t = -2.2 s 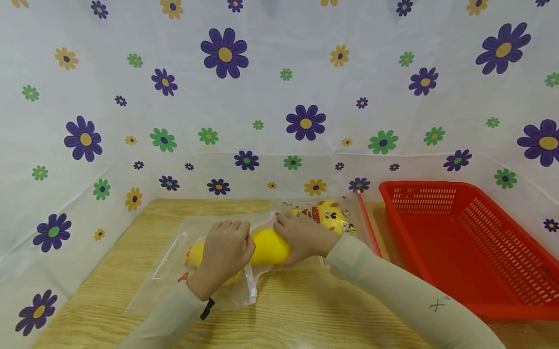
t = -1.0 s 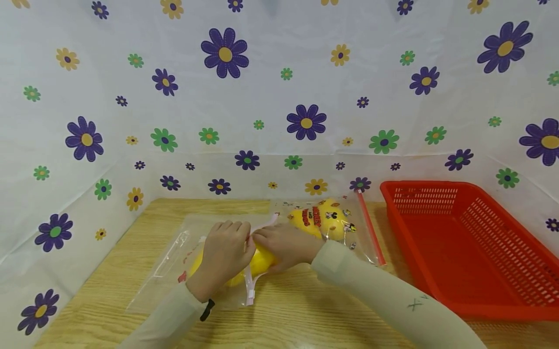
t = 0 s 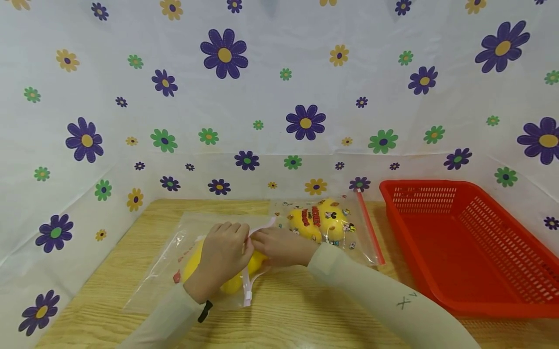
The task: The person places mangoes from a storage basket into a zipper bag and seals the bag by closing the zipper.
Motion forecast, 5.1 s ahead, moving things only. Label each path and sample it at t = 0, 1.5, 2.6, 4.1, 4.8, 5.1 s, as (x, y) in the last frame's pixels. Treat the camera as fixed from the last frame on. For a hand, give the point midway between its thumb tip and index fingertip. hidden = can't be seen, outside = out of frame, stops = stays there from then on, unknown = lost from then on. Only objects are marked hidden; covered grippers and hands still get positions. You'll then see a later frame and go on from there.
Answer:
long yellow mango: (242, 267) (239, 263) (231, 259) (232, 251) (238, 253) (238, 253)
left hand: (240, 236) (235, 238) (237, 254) (241, 263) (243, 258) (242, 257)
right hand: (247, 251) (262, 221) (257, 207) (258, 208) (263, 230) (261, 232)

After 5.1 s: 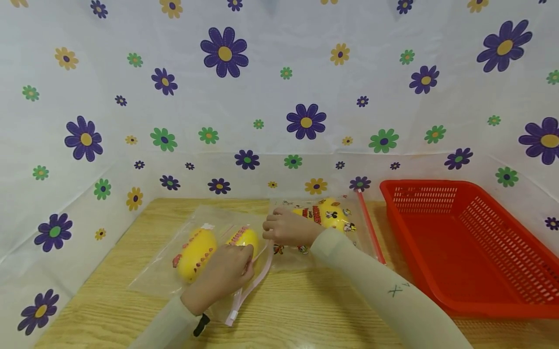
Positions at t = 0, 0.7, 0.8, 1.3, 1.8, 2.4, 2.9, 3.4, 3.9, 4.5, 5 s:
clear zipper bag with pink zipper: (208, 259) (207, 256) (207, 256) (205, 255) (200, 254) (214, 248) (221, 245) (227, 237) (231, 238) stops
plump yellow mango: (197, 255) (196, 255) (197, 255) (191, 252) (183, 253) (199, 246) (208, 242) (216, 229) stops
long yellow mango: (238, 253) (232, 249) (232, 248) (225, 244) (220, 241) (229, 241) (236, 238) (243, 235) stops
left hand: (242, 257) (245, 271) (243, 269) (229, 254) (221, 246) (239, 269) (241, 268) (217, 259) (233, 268) (232, 265) (229, 263)
right hand: (261, 232) (256, 225) (255, 223) (255, 223) (247, 225) (253, 218) (263, 213) (270, 221) (265, 235) (265, 234) (252, 247)

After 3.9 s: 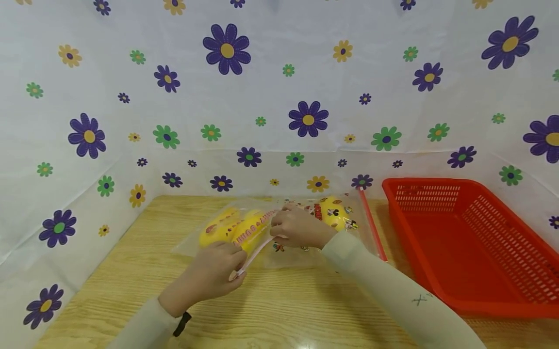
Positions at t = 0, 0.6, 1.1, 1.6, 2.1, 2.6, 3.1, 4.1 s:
right hand: (266, 232) (267, 231) (253, 244) (250, 243) (243, 255) (245, 254) (248, 251) (260, 245)

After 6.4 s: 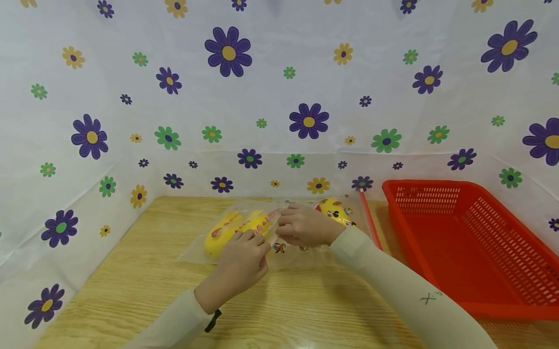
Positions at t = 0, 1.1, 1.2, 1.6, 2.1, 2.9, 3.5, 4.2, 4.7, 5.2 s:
clear zipper bag with pink zipper: (242, 236) (235, 243) (235, 243) (236, 244) (234, 244) (235, 244) (235, 244) (235, 244) (234, 245) (235, 248)
plump yellow mango: (223, 234) (218, 243) (218, 243) (219, 243) (218, 244) stops
right hand: (271, 231) (259, 220) (261, 219) (268, 222) (271, 223) (279, 218) (284, 215) (289, 213) (291, 209) (291, 204)

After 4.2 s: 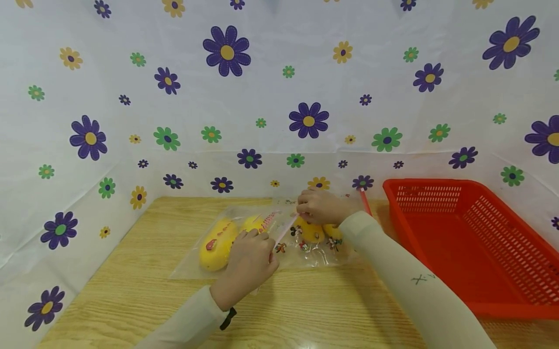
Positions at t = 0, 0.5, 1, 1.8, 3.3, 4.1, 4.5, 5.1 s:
long yellow mango: (252, 237) (252, 237) (248, 240) (248, 242) (252, 243) (256, 249) stops
left hand: (261, 251) (261, 252) (263, 252) (268, 252) (272, 254) (238, 222) (205, 218) (189, 236)
right hand: (289, 213) (291, 209) (291, 204) (289, 201) (286, 225) stops

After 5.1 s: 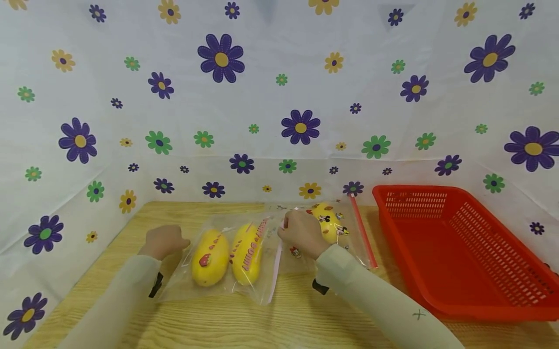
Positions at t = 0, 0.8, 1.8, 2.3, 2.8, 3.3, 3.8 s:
clear zipper bag with pink zipper: (225, 258) (226, 258) (218, 253) (206, 247) (198, 242) (190, 239) (189, 238)
plump yellow mango: (210, 258) (210, 257) (202, 250) (192, 243) (185, 238) (175, 235) (173, 235)
long yellow mango: (247, 254) (247, 254) (239, 249) (228, 242) (222, 237) (213, 233) (212, 233)
left hand: (179, 241) (186, 247) (176, 235) (166, 229) (160, 227) (151, 223) (155, 214)
right hand: (275, 226) (274, 227) (268, 228) (257, 223) (248, 219) (239, 219) (243, 221)

